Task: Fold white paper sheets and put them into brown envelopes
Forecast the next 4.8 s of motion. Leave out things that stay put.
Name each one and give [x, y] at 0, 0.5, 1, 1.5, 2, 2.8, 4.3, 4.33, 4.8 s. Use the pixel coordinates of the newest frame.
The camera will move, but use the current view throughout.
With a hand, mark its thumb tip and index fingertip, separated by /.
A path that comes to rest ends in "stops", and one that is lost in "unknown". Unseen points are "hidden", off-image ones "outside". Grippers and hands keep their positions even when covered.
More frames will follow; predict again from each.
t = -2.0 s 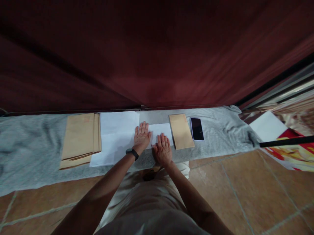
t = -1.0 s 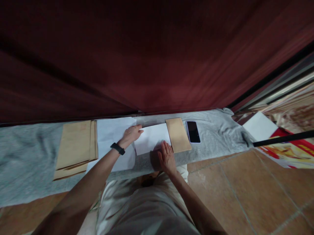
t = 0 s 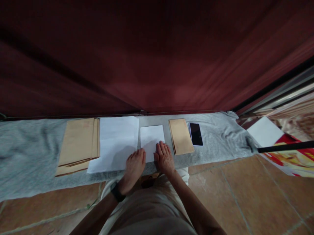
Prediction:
left hand: [145, 154]/[145, 152] [161, 143]/[164, 136] [161, 135]/[164, 129] [161, 149]/[166, 143] [158, 166]/[162, 156] [159, 167]/[159, 156] [157, 168]/[160, 158] [157, 168]/[160, 158] [151, 165]/[150, 155]
right hand: [157, 154]/[157, 145] [156, 160]/[157, 149] [157, 160]/[157, 150] [161, 165]/[155, 158] [165, 159]/[159, 153] [156, 146]/[155, 138] [155, 141]/[158, 132] [155, 143]/[159, 133] [158, 165]/[161, 152]

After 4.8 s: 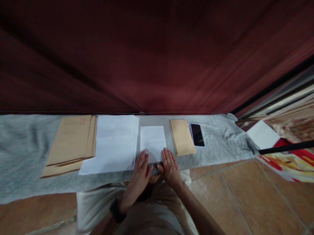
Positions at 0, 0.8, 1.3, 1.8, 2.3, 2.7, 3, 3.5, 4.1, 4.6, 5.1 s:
folded white paper sheet: [153, 144] [159, 135] [161, 146] [156, 146] stops
left hand: [151, 166]/[150, 155] [144, 149]/[142, 143] [149, 149]/[146, 139] [144, 151]/[144, 145] [145, 160]/[146, 150] [144, 160]/[145, 149] [144, 160]/[146, 151] [144, 159]/[146, 151] [156, 165]/[158, 153] [153, 167]/[149, 154] [157, 159]/[158, 146]
right hand: [158, 166]/[162, 152] [165, 155]/[163, 145] [161, 161]/[155, 162] [155, 158]/[150, 152] [146, 151]/[143, 144] [145, 138]/[143, 131] [147, 140]/[146, 132] [151, 167]/[146, 157] [161, 170]/[155, 160] [163, 171]/[165, 158] [159, 154]/[157, 145]

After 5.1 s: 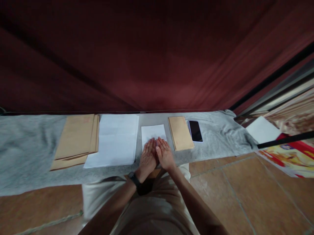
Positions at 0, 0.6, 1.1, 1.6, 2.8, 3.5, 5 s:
left hand: [157, 153]/[157, 142] [152, 151]/[148, 141] [161, 142]/[159, 133] [152, 140]/[153, 131] [150, 150]/[148, 141] [144, 144]/[141, 137] [141, 157]/[151, 148]
right hand: [158, 148]/[156, 140] [158, 149]/[163, 139] [161, 149]/[163, 140] [155, 138]/[157, 131] [161, 152]/[162, 142] [164, 154]/[165, 143] [167, 155]/[161, 149]

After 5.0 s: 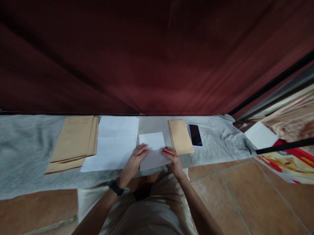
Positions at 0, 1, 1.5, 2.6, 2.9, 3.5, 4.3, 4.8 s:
folded white paper sheet: [153, 150] [152, 146] [152, 145] stops
left hand: [140, 161]/[150, 152] [142, 154]/[141, 158] [142, 148]/[140, 150] [140, 144]/[138, 144] [140, 143]/[138, 144] [140, 144]/[137, 143] [151, 149]/[151, 140] [151, 151]/[153, 139]
right hand: [166, 160]/[160, 154] [164, 151]/[163, 153] [163, 147]/[164, 144] [161, 140]/[163, 140] [162, 140]/[163, 137] [154, 145]/[155, 137] [155, 146]/[156, 137] [148, 143]/[147, 137]

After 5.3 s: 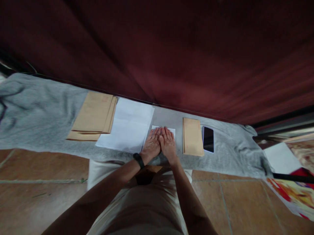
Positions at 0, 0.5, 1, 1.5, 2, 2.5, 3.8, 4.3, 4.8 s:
left hand: [160, 142]/[164, 132] [161, 141]/[162, 131] [158, 136]/[156, 127] [160, 143]/[161, 133] [157, 143]/[160, 133] [158, 144]/[157, 133] [157, 146]/[156, 137] [155, 144]/[159, 136] [155, 140]/[155, 131]
right hand: [161, 138]/[162, 130] [166, 141]/[171, 132] [168, 144]/[174, 135] [170, 141]/[172, 132] [161, 140]/[162, 131] [167, 142]/[171, 134] [168, 148]/[176, 139] [161, 143]/[162, 134] [165, 144]/[171, 136]

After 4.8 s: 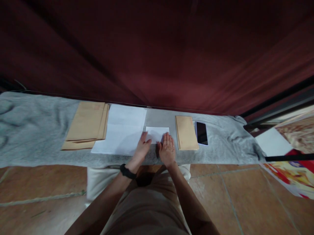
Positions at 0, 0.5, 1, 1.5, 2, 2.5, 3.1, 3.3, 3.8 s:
left hand: [150, 140]/[149, 132] [154, 138]/[154, 134] [154, 140]/[152, 134] [147, 139]/[147, 129] [146, 138]/[150, 130] [148, 138]/[151, 130] [162, 144]/[163, 135] [160, 144]/[161, 135] [158, 145]/[161, 136]
right hand: [159, 143]/[165, 134] [163, 143]/[163, 135] [163, 141]/[157, 141] [161, 145]/[157, 140] [160, 141]/[160, 135] [159, 141]/[159, 133] [162, 144]/[162, 134] [163, 145]/[165, 136] [164, 147]/[166, 138]

